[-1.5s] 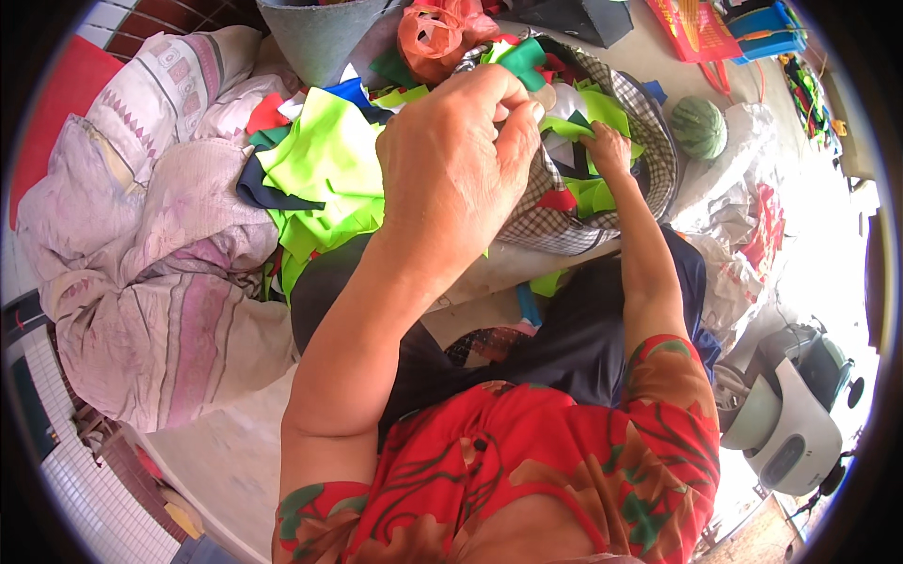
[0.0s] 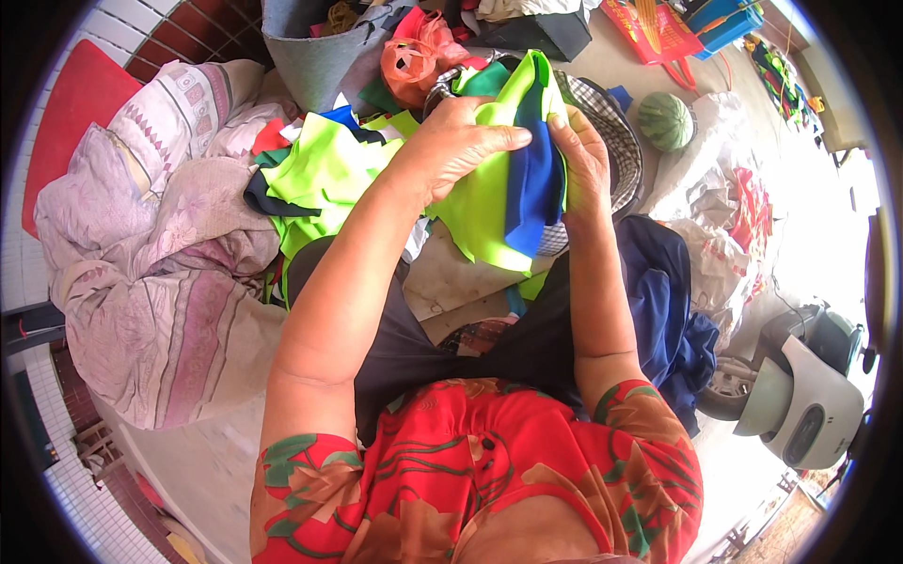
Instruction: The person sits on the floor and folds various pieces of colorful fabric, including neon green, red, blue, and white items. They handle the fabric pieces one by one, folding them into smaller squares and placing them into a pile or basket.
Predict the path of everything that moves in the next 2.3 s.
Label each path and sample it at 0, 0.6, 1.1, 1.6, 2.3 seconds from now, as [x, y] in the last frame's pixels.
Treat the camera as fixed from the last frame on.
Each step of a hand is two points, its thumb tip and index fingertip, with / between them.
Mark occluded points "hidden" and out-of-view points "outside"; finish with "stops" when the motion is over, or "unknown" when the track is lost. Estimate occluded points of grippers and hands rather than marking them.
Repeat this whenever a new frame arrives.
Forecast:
neon green fabric piece: [487, 190] [474, 142] [471, 130] [459, 166] [471, 120]
dark blue fabric piece: [532, 176] [511, 120] [555, 144] [545, 206] [564, 178]
left hand: [531, 136]/[526, 118] [504, 101]/[500, 78] [469, 82]/[477, 68] [483, 118]/[488, 111] [421, 65]/[429, 72]
right hand: [561, 116]/[545, 101] [461, 187]/[528, 94] [586, 121]/[573, 106] [555, 139]/[531, 138] [583, 120]/[563, 110]

